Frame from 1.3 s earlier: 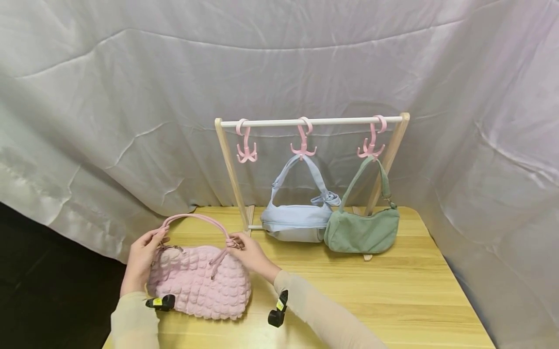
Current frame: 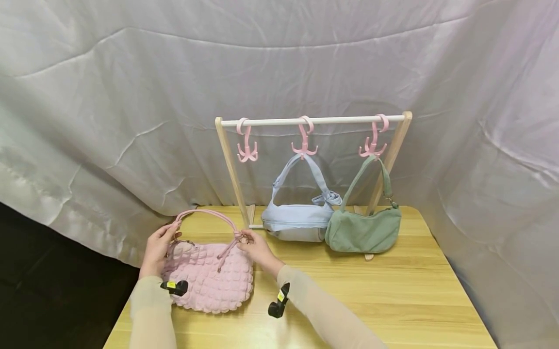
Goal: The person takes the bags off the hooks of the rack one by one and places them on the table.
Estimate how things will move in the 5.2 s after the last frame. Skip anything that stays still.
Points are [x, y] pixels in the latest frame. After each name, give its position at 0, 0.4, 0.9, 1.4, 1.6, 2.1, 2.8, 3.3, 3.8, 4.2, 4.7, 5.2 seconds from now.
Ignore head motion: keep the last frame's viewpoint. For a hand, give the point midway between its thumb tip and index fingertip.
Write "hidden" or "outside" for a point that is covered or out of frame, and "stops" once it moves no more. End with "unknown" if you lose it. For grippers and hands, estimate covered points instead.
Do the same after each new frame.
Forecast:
left hand: [180, 223] [183, 222] [187, 221] [188, 222] [188, 222] [188, 224] [191, 228] [192, 232] [192, 234] [190, 236] [184, 242] [181, 238]

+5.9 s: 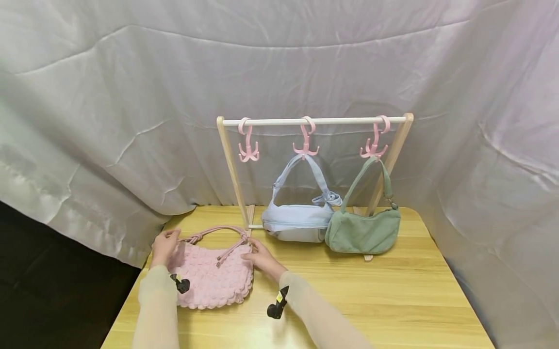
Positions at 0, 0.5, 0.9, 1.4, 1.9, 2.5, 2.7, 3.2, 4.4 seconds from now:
left hand: [178, 231] [179, 222] [182, 213] [193, 201] [213, 181] [256, 147] [271, 135] [301, 121] [312, 124]
right hand: [247, 247] [250, 242] [254, 241] [267, 232] [281, 221] [303, 207] [307, 206] [312, 200] [330, 176]

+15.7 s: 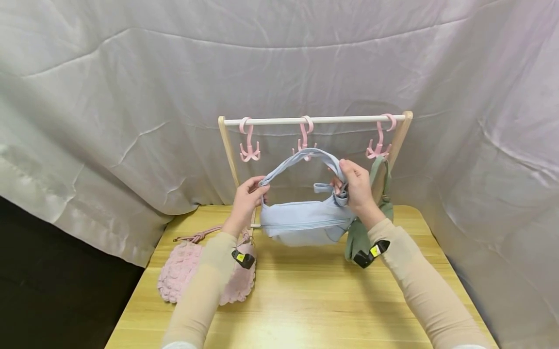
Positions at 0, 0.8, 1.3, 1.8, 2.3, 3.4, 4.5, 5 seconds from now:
light blue handbag: [306, 221] [291, 224] [286, 230] [285, 238] [290, 251] [293, 270] stops
left hand: [270, 183] [253, 182] [247, 187] [248, 196] [254, 209] [258, 228] [263, 228] [264, 224]
right hand: [338, 165] [335, 173] [327, 185] [325, 194] [329, 204] [330, 220] [326, 229] [324, 227]

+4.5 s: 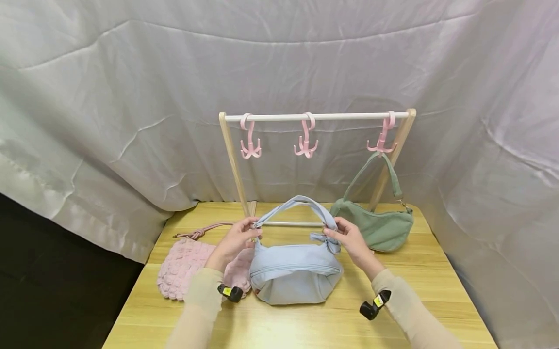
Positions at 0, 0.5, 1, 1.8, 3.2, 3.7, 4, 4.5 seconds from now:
left hand: [264, 226] [264, 222] stops
right hand: [327, 228] [325, 225] [324, 222] [322, 217] [316, 219] [315, 220] stops

